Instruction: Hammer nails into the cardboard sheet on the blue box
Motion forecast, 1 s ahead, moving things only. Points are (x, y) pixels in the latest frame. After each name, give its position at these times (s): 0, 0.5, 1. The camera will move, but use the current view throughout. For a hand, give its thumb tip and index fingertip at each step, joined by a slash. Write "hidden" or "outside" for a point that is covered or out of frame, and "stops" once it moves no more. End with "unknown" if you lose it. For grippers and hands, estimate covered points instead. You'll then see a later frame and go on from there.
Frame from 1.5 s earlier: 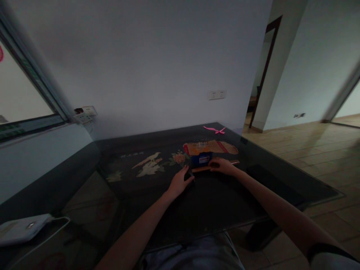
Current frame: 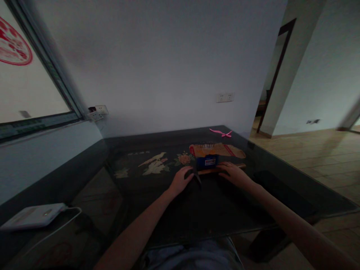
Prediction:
left hand: (193, 174)/(194, 169) (174, 157)/(183, 155) (170, 162)/(177, 158)
right hand: (220, 174)/(215, 168) (170, 163)/(167, 157) (162, 183)/(167, 167)

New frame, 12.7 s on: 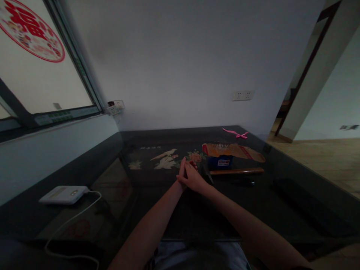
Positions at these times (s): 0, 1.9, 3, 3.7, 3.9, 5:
brown cardboard sheet with red stripes: (232, 151) (215, 146) (201, 161) stops
blue box: (220, 163) (206, 158) (192, 178) stops
bunch of metal nails: (221, 147) (221, 147) (221, 147) (193, 157) stops
left hand: (186, 158)/(193, 162) (196, 149)/(189, 142) (174, 166)/(170, 158) (192, 159)/(189, 148) (192, 160)/(189, 149) (190, 161)/(193, 157)
right hand: (178, 176)/(181, 163) (218, 148)/(215, 148) (212, 174)/(208, 172) (198, 160)/(194, 156) (196, 159)/(193, 158) (197, 150)/(194, 151)

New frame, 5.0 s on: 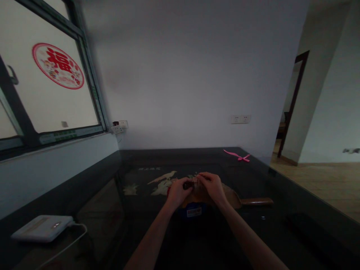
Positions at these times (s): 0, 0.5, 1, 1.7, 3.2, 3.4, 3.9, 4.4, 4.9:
bunch of metal nails: (194, 183) (193, 183) (191, 184) (192, 183) (187, 184) (187, 184) (187, 184) (187, 183) (187, 180)
left hand: (191, 189)/(194, 184) (191, 187)/(194, 184) (190, 187)/(192, 182) (191, 189)/(192, 182) (185, 182)/(186, 184) (185, 185)/(188, 184) (186, 185)/(188, 184) (185, 182)/(186, 183) (179, 178)/(180, 178)
right hand: (198, 176)/(196, 177) (199, 178)/(196, 179) (195, 186)/(191, 183) (192, 181)/(191, 184) (191, 172)/(191, 179) (191, 172)/(191, 179) (191, 173)/(190, 179) (190, 172)/(190, 179) (194, 169)/(194, 178)

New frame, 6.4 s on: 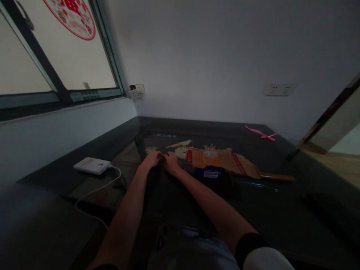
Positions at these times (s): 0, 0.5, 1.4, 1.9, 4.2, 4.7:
wooden-handled hammer: (263, 175) (263, 175) (263, 175) (263, 175) (187, 150) (185, 150)
brown cardboard sheet with red stripes: (221, 160) (221, 160) (221, 160) (221, 160) hidden (157, 140)
blue box: (210, 174) (210, 174) (210, 174) (210, 174) hidden (169, 153)
left hand: (159, 157)/(163, 157) (160, 161)/(163, 157) (165, 161)/(166, 158) (201, 152)/(203, 142) unknown
right hand: (165, 160)/(163, 158) (172, 163)/(170, 159) (179, 189)/(173, 180) (280, 190)/(273, 179) (185, 162)/(185, 159) (181, 157)/(180, 157)

